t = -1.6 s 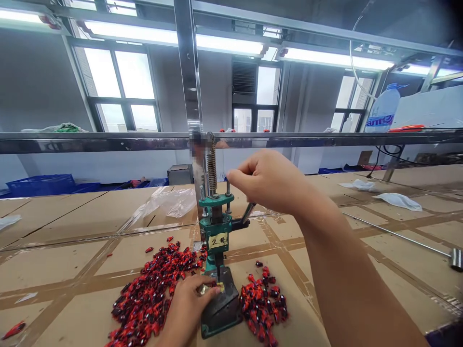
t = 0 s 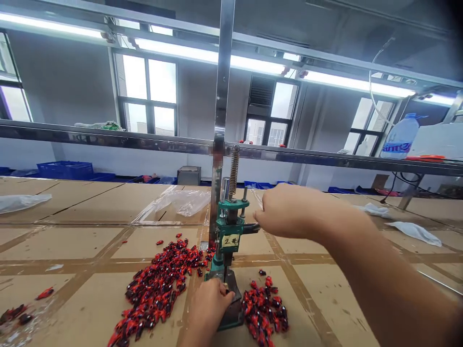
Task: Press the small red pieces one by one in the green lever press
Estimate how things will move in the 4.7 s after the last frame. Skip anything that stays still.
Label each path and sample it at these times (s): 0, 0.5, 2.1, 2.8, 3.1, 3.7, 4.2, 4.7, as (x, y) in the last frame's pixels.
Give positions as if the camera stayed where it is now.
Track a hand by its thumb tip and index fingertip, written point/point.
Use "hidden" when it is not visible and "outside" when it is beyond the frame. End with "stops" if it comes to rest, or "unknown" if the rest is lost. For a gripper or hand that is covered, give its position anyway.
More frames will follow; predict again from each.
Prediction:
left hand: (230, 292)/(226, 296) (182, 285)/(184, 290) (225, 286)/(224, 284) (180, 279)/(179, 279) (181, 270)/(187, 270) (192, 297)/(207, 299) (195, 299)/(203, 296) (225, 279)/(219, 277)

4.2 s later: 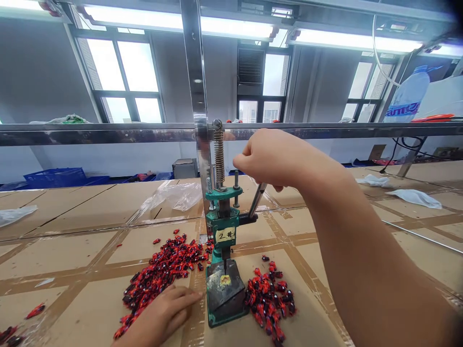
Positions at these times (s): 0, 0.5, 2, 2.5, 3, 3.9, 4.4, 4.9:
metal press lever with red knob: (260, 191) (261, 190) hidden (258, 199) (258, 203) (261, 196) (269, 244) (263, 218)
left hand: (192, 301)/(202, 296) (223, 276)/(218, 273) (227, 284)/(225, 281) (236, 285)/(233, 281) (183, 292)/(185, 296) (222, 279)/(223, 275) (225, 283)/(226, 276) (223, 280)/(223, 284)

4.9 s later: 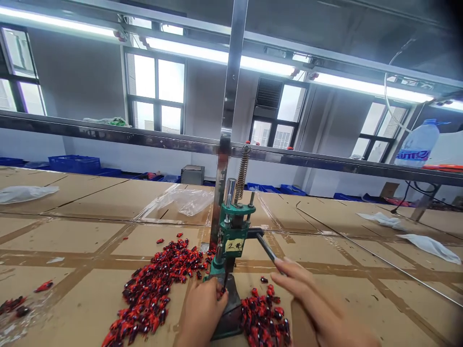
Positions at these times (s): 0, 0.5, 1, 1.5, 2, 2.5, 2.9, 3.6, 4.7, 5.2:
metal press lever with red knob: (276, 232) (273, 213) (274, 214) (276, 211) (277, 228) (276, 274) (275, 219) (282, 223) (279, 219) (286, 236)
small red and black piece: hidden hidden hidden hidden hidden hidden hidden (191, 298) (225, 288) (225, 286)
left hand: (222, 291)/(221, 296) (189, 304)/(176, 311) (203, 291)/(203, 292) (228, 291)/(223, 290) (226, 290)/(223, 288) (223, 290)/(221, 296) (227, 302)/(224, 312) (195, 301)/(184, 314) (229, 291)/(224, 289) (228, 291)/(224, 287)

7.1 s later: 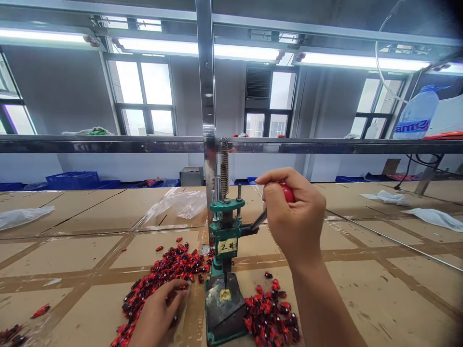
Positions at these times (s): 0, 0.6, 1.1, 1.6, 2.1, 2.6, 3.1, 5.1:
metal press lever with red knob: (264, 215) (265, 215) (266, 216) (265, 217) (255, 198) (251, 197) (248, 197) hidden
left hand: (186, 291)/(188, 286) (203, 294)/(200, 282) (229, 298)/(224, 288) (237, 293)/(227, 290) (234, 291)/(229, 284) (232, 289)/(234, 286) (228, 285)/(227, 282) (228, 295)/(224, 297)
right hand: (270, 188)/(258, 189) (273, 188)/(260, 189) (272, 188)/(261, 190) (272, 187)/(261, 188) (249, 156)/(239, 158) (240, 153)/(234, 156) (235, 154)/(230, 158) unknown

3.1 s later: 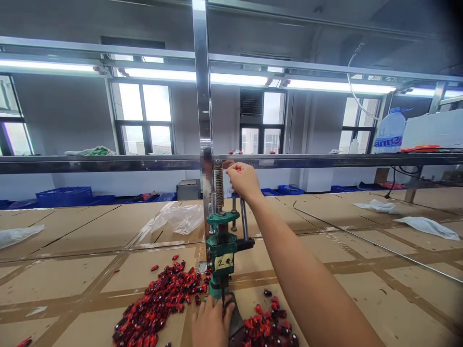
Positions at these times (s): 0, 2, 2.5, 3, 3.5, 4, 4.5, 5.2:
metal press lever with red knob: (244, 211) hidden (249, 248) (256, 241) (260, 229) (255, 221) (260, 224) hidden
left hand: (226, 304)/(226, 302) (227, 316)/(223, 318) (221, 318)/(222, 310) (191, 343)/(195, 330) (191, 325)/(196, 323) (221, 316)/(224, 303) (223, 313)/(228, 304) (223, 315)/(225, 301)

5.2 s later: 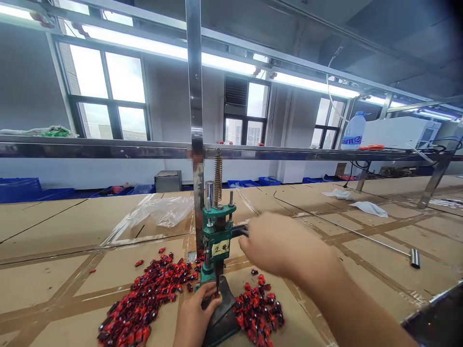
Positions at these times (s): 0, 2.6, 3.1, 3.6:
small red and black piece: hidden hidden (146, 338) outside

